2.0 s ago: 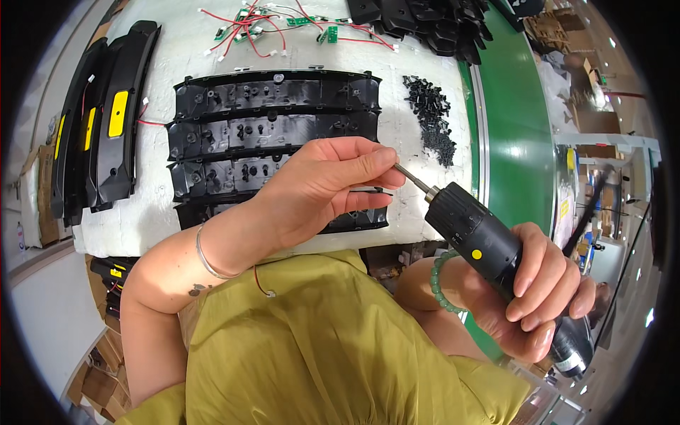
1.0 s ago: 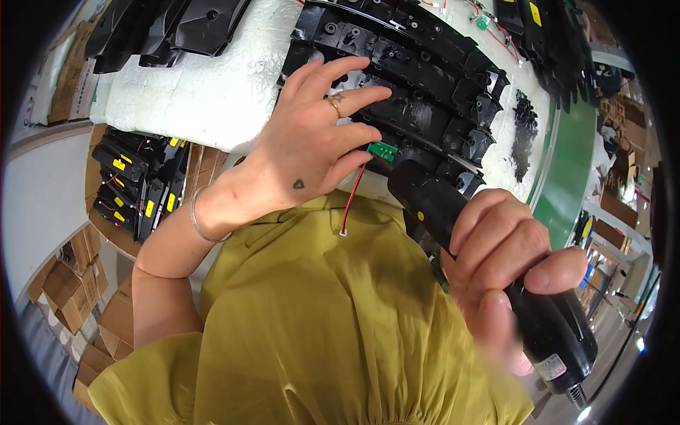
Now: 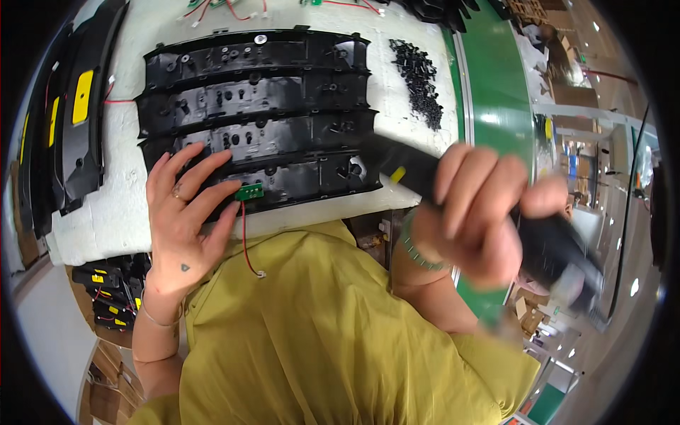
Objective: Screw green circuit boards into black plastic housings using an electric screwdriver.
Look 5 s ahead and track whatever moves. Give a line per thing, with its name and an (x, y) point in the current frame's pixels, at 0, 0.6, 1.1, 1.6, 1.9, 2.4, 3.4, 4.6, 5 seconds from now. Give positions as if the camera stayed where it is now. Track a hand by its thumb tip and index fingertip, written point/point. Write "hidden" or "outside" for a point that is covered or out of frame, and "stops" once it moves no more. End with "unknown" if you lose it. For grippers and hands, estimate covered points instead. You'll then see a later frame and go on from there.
black electric screwdriver: (483, 207) (507, 169) (504, 216) (511, 216) (522, 191) (527, 189) (453, 198) (317, 212) (367, 248)
green circuit board with red wire: outside outside outside outside outside outside (237, 135) hidden (245, 139)
left hand: (225, 209)/(229, 187) (294, 165)/(302, 144) (349, 144)/(351, 137) (353, 147)/(374, 117) outside outside (230, 144)/(226, 128) (243, 153)/(238, 150) (233, 156)/(231, 152)
right hand: (495, 242)/(540, 200) (533, 175)/(557, 152) (560, 282)/(588, 250) (550, 266)/(579, 238) (558, 233)/(580, 207) (557, 223)/(577, 194) (504, 238)/(547, 189) (277, 245)/(348, 198) (276, 237)/(262, 210)

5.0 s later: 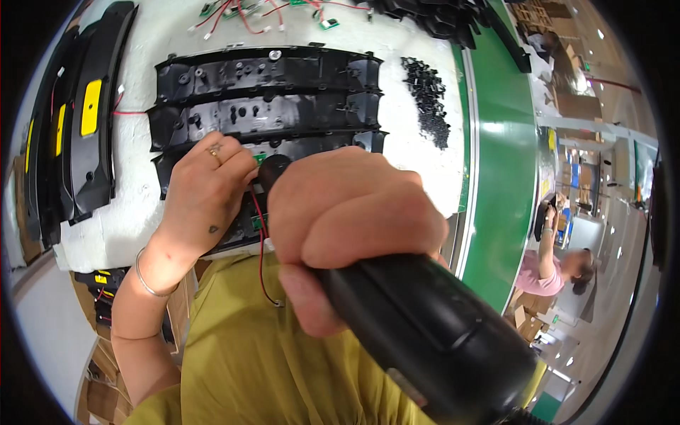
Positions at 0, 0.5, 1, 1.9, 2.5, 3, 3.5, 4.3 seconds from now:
black electric screwdriver: (382, 287) (519, 162) (515, 171) (520, 224) (482, 232) (322, 245) (285, 240) (353, 255)
left hand: (246, 176)/(245, 174) (250, 173)/(247, 162) (291, 168)/(291, 155) (389, 155)/(398, 150) (268, 152)/(267, 133) (237, 182)/(229, 170) (240, 178)/(236, 166) (246, 183)/(245, 166)
right hand: (301, 274)/(292, 255) (517, 140)/(534, 133) (522, 154)/(536, 147) (564, 267)/(586, 244) (538, 290)/(569, 259) (346, 287)/(384, 234) (283, 273)/(326, 224) (438, 384)/(535, 317)

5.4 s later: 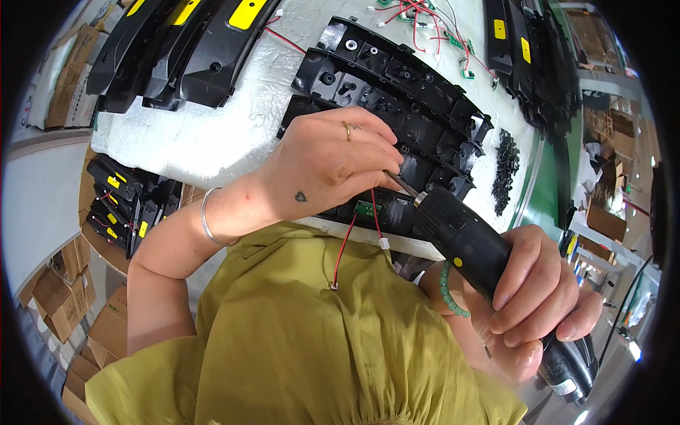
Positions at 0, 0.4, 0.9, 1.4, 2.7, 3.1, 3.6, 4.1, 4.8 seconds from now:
black electric screwdriver: (499, 278) (491, 249) (472, 249) (523, 276) (552, 273) (553, 277) (554, 278) (555, 275) (554, 265)
left hand: (378, 176)/(391, 164) (365, 137)/(388, 121) (373, 147)/(375, 140) (362, 143)/(369, 137) (499, 204)/(508, 193) (501, 200)/(505, 194) (500, 205)/(506, 197) (481, 106)/(489, 92) (453, 67)/(472, 51)
right hand: (532, 350)/(568, 330) (500, 283)/(544, 258) (442, 275)/(502, 262) (490, 301)/(519, 269) (567, 289)/(582, 281) (570, 297)/(584, 287) (569, 304)/(583, 297) (568, 290)/(582, 282) (573, 289)/(591, 276)

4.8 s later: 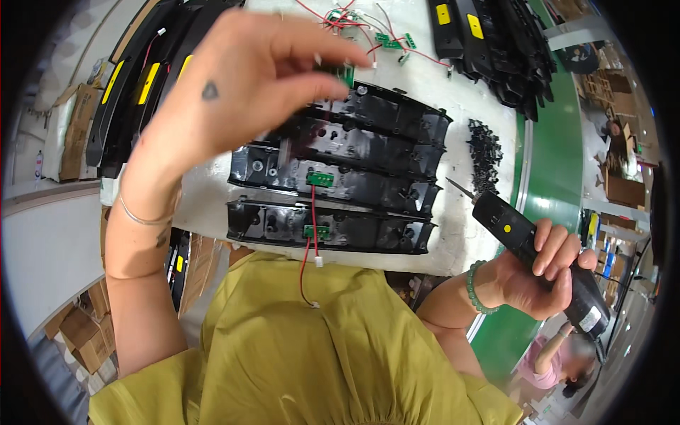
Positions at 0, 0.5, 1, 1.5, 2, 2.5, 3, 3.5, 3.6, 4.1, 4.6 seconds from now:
black electric screwdriver: (537, 255) (454, 193) (428, 173) (407, 170) (526, 204) (534, 232) (543, 244) (546, 268) (544, 271) (522, 302) (477, 209)
green circuit board with red wire: (345, 75) (334, 139) (331, 139) (328, 134) (326, 130) (317, 134) stops
left hand: (333, 79)/(350, 53) (324, 144)/(323, 134) (322, 140)/(318, 136) (317, 143)/(322, 141) (319, 137)/(319, 127) (293, 113)/(304, 102) (333, 116)/(348, 105) (440, 203)/(446, 188) (438, 203)/(443, 188) (430, 206)/(436, 193) (275, 114)/(271, 102)
right hand: (567, 280)/(590, 259) (477, 211)/(523, 163) (454, 188)/(486, 128) (377, 159)/(420, 121) (536, 194)/(559, 163) (542, 211)/(554, 209) (564, 235)/(575, 228) (586, 305)/(601, 285) (585, 310)/(602, 288) (541, 368)/(568, 352) (527, 257)/(571, 210)

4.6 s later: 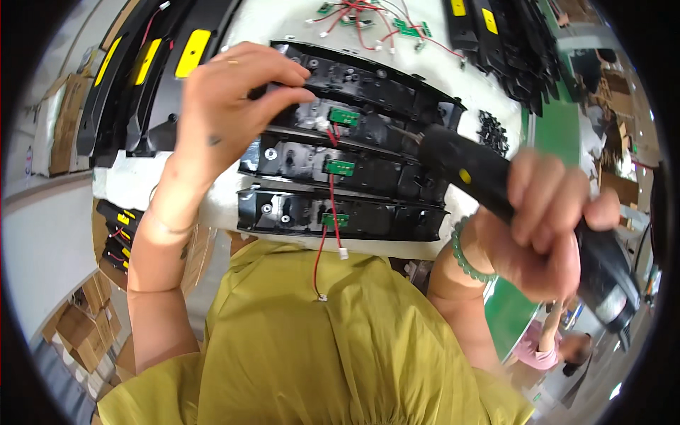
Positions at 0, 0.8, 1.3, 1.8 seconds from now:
black electric screwdriver: (526, 207) (440, 129) (426, 115) (448, 144)
left hand: (306, 94)/(304, 81) (326, 120)/(327, 109) (333, 122)/(331, 108) (337, 124)/(339, 110)
right hand: (562, 250)/(600, 216) (430, 125)/(463, 91) (457, 121)/(483, 68) (527, 198)/(558, 132)

